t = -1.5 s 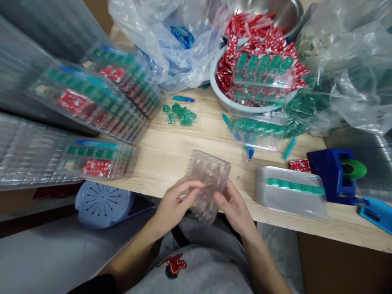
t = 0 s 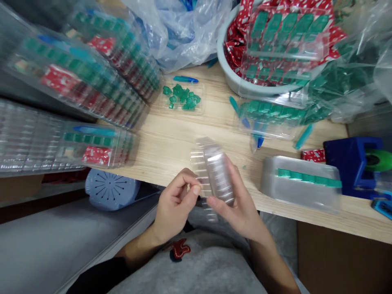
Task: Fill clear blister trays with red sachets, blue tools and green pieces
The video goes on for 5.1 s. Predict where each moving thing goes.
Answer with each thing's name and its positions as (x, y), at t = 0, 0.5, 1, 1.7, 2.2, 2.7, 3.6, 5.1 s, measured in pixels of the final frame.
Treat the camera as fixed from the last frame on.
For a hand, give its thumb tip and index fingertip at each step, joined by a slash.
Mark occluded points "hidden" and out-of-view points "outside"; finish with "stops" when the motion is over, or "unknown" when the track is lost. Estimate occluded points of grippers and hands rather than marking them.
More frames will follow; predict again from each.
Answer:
stack of clear blister trays: (217, 176) (317, 175) (312, 178) (306, 184) (293, 183) (284, 184) (266, 182) (248, 174)
clear blister tray: (202, 176) (188, 176) (213, 146) (215, 150) (196, 127) (201, 139) (194, 145) (189, 137)
left hand: (197, 181)/(195, 188) (175, 154)/(174, 160) (187, 171)/(181, 173) (189, 161)/(194, 166) (187, 150)/(189, 150) (197, 155)/(199, 151) (188, 145)/(198, 133) (239, 204)/(246, 204)
right hand: (211, 196)/(224, 153) (320, 187)/(338, 152) (312, 189)/(328, 154) (313, 194)/(320, 159) (301, 190)/(303, 163) (295, 191)/(297, 165) (281, 191)/(282, 162) (231, 214)/(254, 168)

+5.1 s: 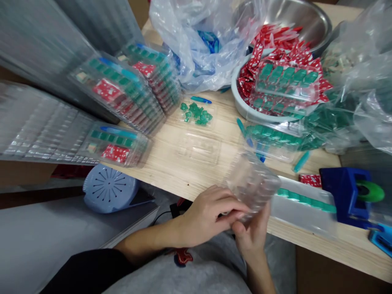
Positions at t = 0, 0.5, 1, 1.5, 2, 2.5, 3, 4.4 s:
stack of clear blister trays: (251, 186) (270, 193) (292, 196) (290, 194) (288, 195) (287, 195) (287, 194) (209, 62)
clear blister tray: hidden (223, 176) (206, 170) (191, 167) (158, 182) (176, 184) (183, 191) (195, 181)
left hand: (243, 212)/(248, 214) (204, 181)/(205, 191) (179, 161)/(184, 167) (176, 163)/(177, 153) (147, 176)/(149, 179) (172, 189)/(171, 193) (179, 180)/(180, 169) (191, 71)/(190, 65)
right hand: (235, 221)/(256, 183) (255, 206)/(282, 182) (301, 211)/(306, 180) (299, 211)/(303, 182) (296, 209)/(300, 181) (291, 210)/(300, 179) (292, 212)/(299, 185) (272, 187)/(272, 169)

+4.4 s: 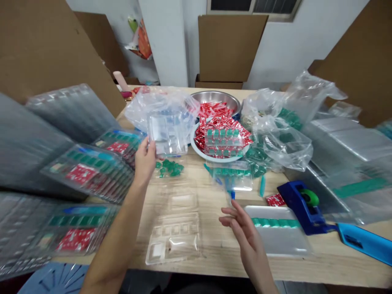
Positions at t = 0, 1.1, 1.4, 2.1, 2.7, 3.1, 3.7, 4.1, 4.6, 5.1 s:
slim blue-teal tool: hidden hidden hidden hidden hidden (218, 208) (219, 221) (198, 235) (173, 183) (173, 182)
blue-teal pen tool: hidden hidden hidden hidden hidden (225, 216) (224, 225) (219, 216) (222, 218) (215, 222)
left hand: (154, 143)/(154, 137) (201, 182)/(201, 179) (209, 180)/(210, 174) (204, 184)/(206, 176) (234, 213)/(230, 196) (229, 248)/(231, 231) (218, 231)/(218, 223) (194, 236)/(196, 229) (163, 185)/(166, 181) (163, 182)/(164, 181)
right hand: (233, 219)/(231, 202) (256, 183)/(255, 184) (243, 182)/(245, 185) (243, 175)/(240, 175) (245, 173)/(241, 174) (241, 177)/(240, 178) unknown

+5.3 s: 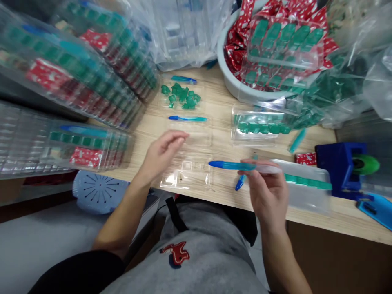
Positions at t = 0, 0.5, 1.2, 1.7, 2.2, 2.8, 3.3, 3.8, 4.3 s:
blue-teal pen tool: (233, 166) (186, 156) stops
red patterned sachet: hidden hidden hidden hidden hidden (269, 118) (256, 152) (245, 172) (229, 173)
red patterned sachet: hidden hidden hidden hidden hidden hidden hidden (190, 75) (195, 138)
left hand: (184, 139)/(189, 136) (175, 156)/(180, 151) (179, 137)/(186, 133) (237, 53)/(241, 59) (248, 10)/(245, 27) (278, 106)/(267, 116) (243, 31)/(247, 49) (180, 67)/(183, 43) (189, 137)/(190, 139)
right hand: (251, 171)/(257, 165) (214, 163)/(206, 161) (337, 131)/(308, 134) (328, 158)/(323, 148) (309, 156)/(300, 147) (303, 128)/(297, 112) (279, 161)/(264, 168) (253, 174)/(262, 161) (239, 174)/(239, 173)

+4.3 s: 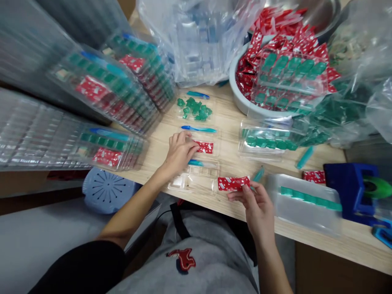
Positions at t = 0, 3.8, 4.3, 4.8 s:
red patterned sachet: (234, 184) (199, 180) stops
bunch of small green-and-beige pieces: hidden outside (314, 152) (246, 182)
right hand: (244, 185)/(244, 184) outside (322, 137)/(312, 142) (251, 181)/(249, 174)

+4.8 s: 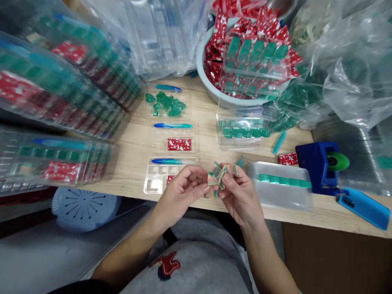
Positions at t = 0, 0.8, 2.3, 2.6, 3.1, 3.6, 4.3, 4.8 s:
bunch of small green-and-beige pieces: (219, 176) (223, 170) (221, 180) (218, 185) (221, 187) (199, 176) (154, 183) (153, 182)
left hand: (211, 184)/(206, 178) (209, 168)/(202, 165) (212, 189)/(224, 173) (214, 199)/(228, 176) (212, 202)/(216, 176) (194, 181)/(193, 169) (151, 184)/(156, 180) (152, 183)/(155, 178)
right hand: (221, 175)/(221, 167) (226, 176)/(228, 171) (226, 190)/(230, 186) (223, 198)/(225, 188) (219, 198)/(224, 190) (220, 185)/(221, 184) (192, 183)/(191, 182) (191, 183)/(190, 182)

